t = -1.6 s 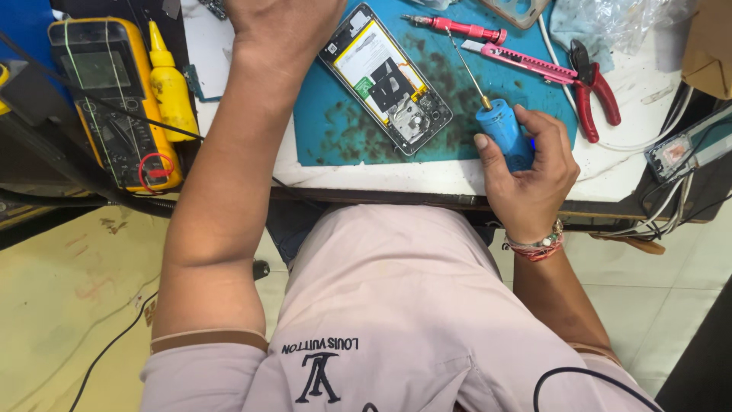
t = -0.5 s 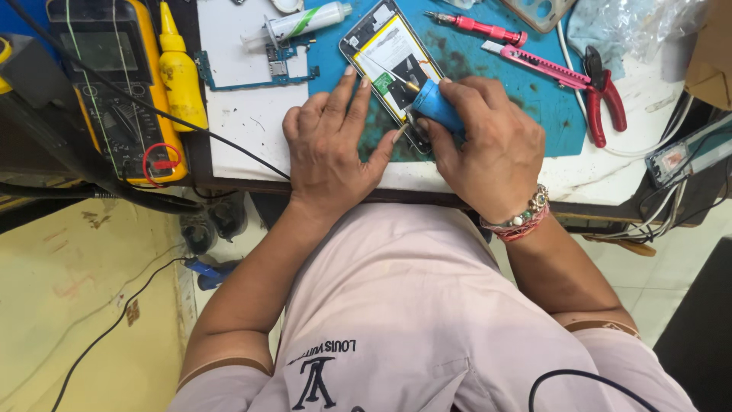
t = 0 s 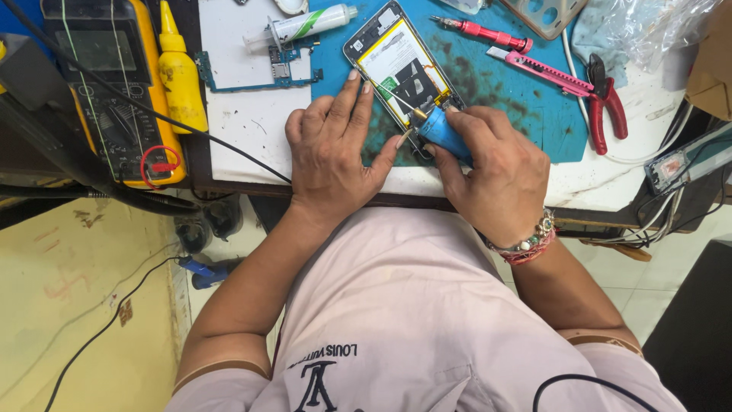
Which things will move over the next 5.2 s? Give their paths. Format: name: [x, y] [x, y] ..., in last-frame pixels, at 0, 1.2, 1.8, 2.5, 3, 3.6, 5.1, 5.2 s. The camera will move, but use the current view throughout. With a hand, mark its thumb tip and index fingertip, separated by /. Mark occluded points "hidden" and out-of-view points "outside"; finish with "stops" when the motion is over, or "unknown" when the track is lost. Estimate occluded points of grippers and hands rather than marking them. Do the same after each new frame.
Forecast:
blue rotary glue remover tool: [446, 134] [483, 177] [504, 204] [516, 205] [520, 199] [521, 196] [534, 194] [530, 196]
left hand: [396, 141]/[363, 88] [413, 157]/[361, 90] [417, 165]/[360, 91] [414, 164]/[369, 91] [407, 165]/[373, 94] stops
right hand: [434, 151]/[450, 114] [472, 192]/[485, 160] [491, 214]/[505, 185] [505, 217]/[519, 189] [511, 212]/[521, 183] [514, 211]/[522, 182] [513, 196]/[542, 175] [509, 198]/[537, 178]

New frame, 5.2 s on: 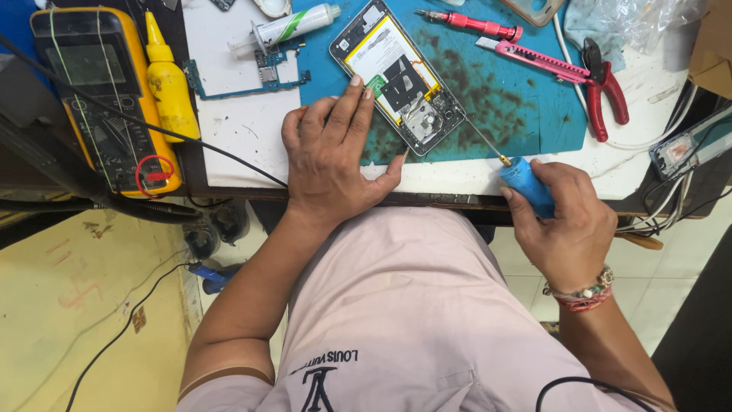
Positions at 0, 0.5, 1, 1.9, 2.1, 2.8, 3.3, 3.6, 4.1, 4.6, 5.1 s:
blue rotary glue remover tool: [530, 187] [525, 179] [516, 180] [499, 157] [496, 149] [476, 106] [467, 89] [462, 89] [457, 88] [446, 94] [434, 113]
opened smartphone with exposed battery: [397, 78] [397, 78] [400, 71] [398, 70] [396, 66] [394, 64] [391, 59] [401, 66] stops
left hand: [397, 158]/[364, 92] [398, 158]/[365, 94] [451, 159]/[436, 96] [458, 151]/[440, 87] [459, 143]/[424, 70] [459, 141]/[420, 71] [424, 113]/[417, 60] [413, 102]/[395, 47] [409, 101]/[394, 45] [394, 106]/[342, 39] [399, 111]/[299, 28]
right hand: [508, 189]/[535, 168] [501, 177]/[535, 162] [495, 180]/[526, 159] [480, 162]/[507, 135] [475, 156]/[505, 128] [456, 117]/[486, 81] [453, 106]/[477, 69] [447, 103]/[470, 67] [443, 105]/[465, 69] [432, 112]/[452, 69] [422, 132]/[434, 91]

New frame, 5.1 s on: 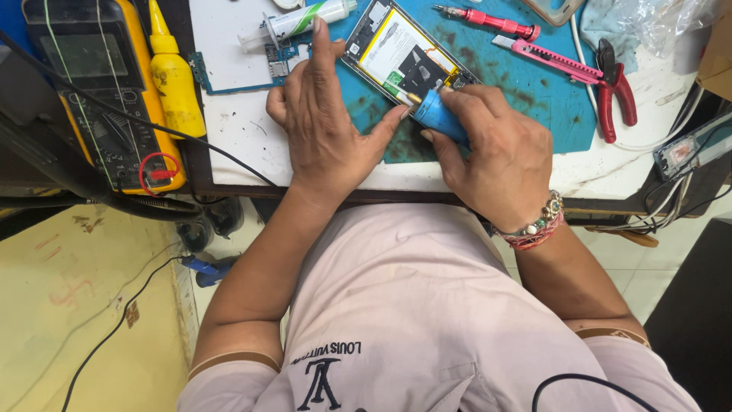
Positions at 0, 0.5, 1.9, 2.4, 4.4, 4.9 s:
blue rotary glue remover tool: [444, 118] [457, 130] [538, 185] [584, 141] [603, 125] [603, 125]
opened smartphone with exposed battery: [409, 68] [414, 73] [417, 77] [424, 77] [426, 94] [426, 94]
left hand: [406, 114]/[312, 29] [406, 116]/[315, 32] [392, 118]/[341, 39] [398, 132]/[426, 35] outside unknown
right hand: [431, 136]/[445, 96] [445, 149]/[458, 108] [530, 200]/[539, 169] [561, 147]/[593, 125] [458, 144]/[488, 116] [459, 142]/[488, 115]

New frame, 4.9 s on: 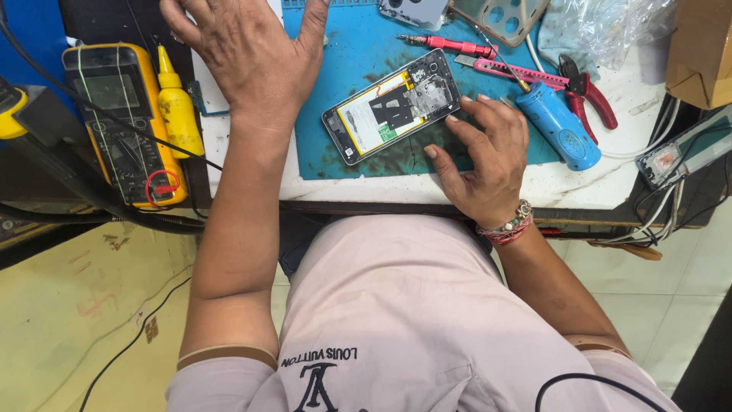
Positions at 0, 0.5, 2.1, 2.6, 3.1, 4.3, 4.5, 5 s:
opened smartphone with exposed battery: [391, 106] [391, 106] [391, 106] [391, 106] [391, 106] [437, 115] [439, 118] [426, 128]
right hand: [429, 150]/[451, 123] [429, 150]/[451, 124] [430, 148]/[452, 123] [430, 146]/[452, 121] [431, 147]/[453, 122] [447, 136]/[439, 116] [453, 123]/[443, 89] [469, 59]/[477, 53]

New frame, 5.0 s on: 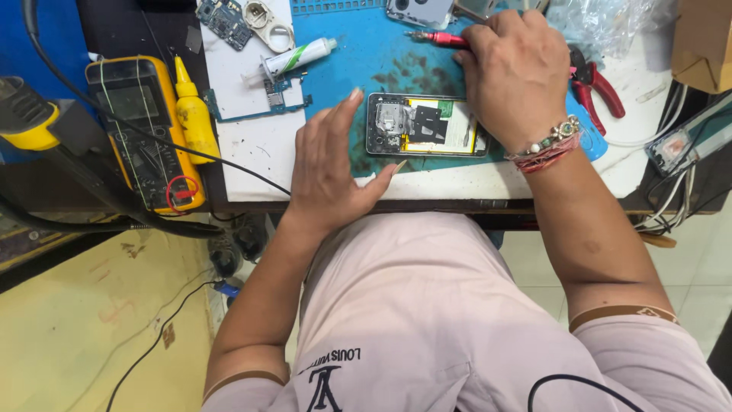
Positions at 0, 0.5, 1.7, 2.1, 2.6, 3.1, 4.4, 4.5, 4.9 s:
opened smartphone with exposed battery: [427, 125] [427, 121] [423, 121] [409, 122] [406, 122] [399, 116] [382, 109] stops
red precision screwdriver: [451, 40] [567, 27] [513, 95] [481, 80] [475, 76] [465, 69] [487, 54] [495, 63] [490, 55]
left hand: [391, 166]/[354, 93] [399, 160]/[364, 81] [401, 164]/[371, 86] [385, 166]/[352, 84] [421, 163]/[408, 83] [417, 152]/[406, 87] [434, 135]/[423, 107] [431, 131]/[417, 102] [423, 126]/[418, 119]
right hand: [469, 56]/[476, 50] [546, 19]/[561, 21] [507, 96]/[532, 85] [482, 80]/[486, 61] [482, 78]/[485, 53] [472, 64]/[473, 40] [490, 53]/[528, 12] [496, 66]/[540, 23] [495, 58]/[534, 21]

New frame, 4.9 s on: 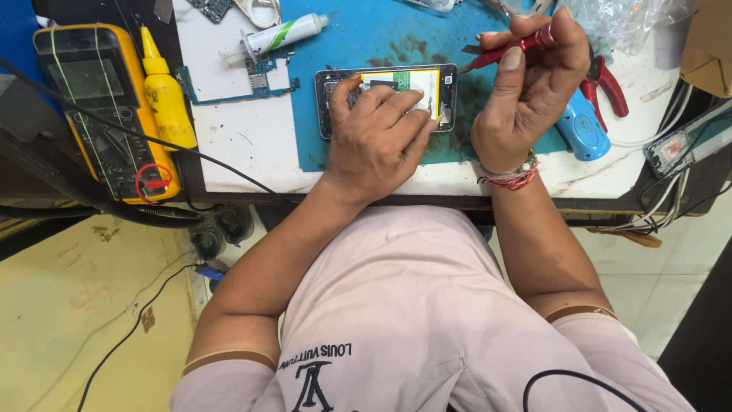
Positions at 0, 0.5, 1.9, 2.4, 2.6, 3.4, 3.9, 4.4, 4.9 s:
red precision screwdriver: [508, 49] [484, 53] [475, 58] [476, 53] [473, 53] [472, 57] [516, 67] [507, 68] [480, 87]
left hand: [431, 125]/[425, 116] [431, 125]/[423, 119] [431, 128]/[424, 116] [432, 128]/[424, 115] [431, 128]/[424, 115] [431, 127]/[424, 112] [436, 130]/[427, 101] [431, 125]/[424, 118] [431, 124]/[423, 118]
right hand: [514, 54]/[564, 16] [468, 58]/[488, 38] [492, 55]/[496, 28] [479, 58]/[487, 33] [476, 57]/[481, 36] [477, 54]/[477, 30] [522, 73]/[566, 37] [509, 76]/[549, 46] [461, 85]/[487, 73]

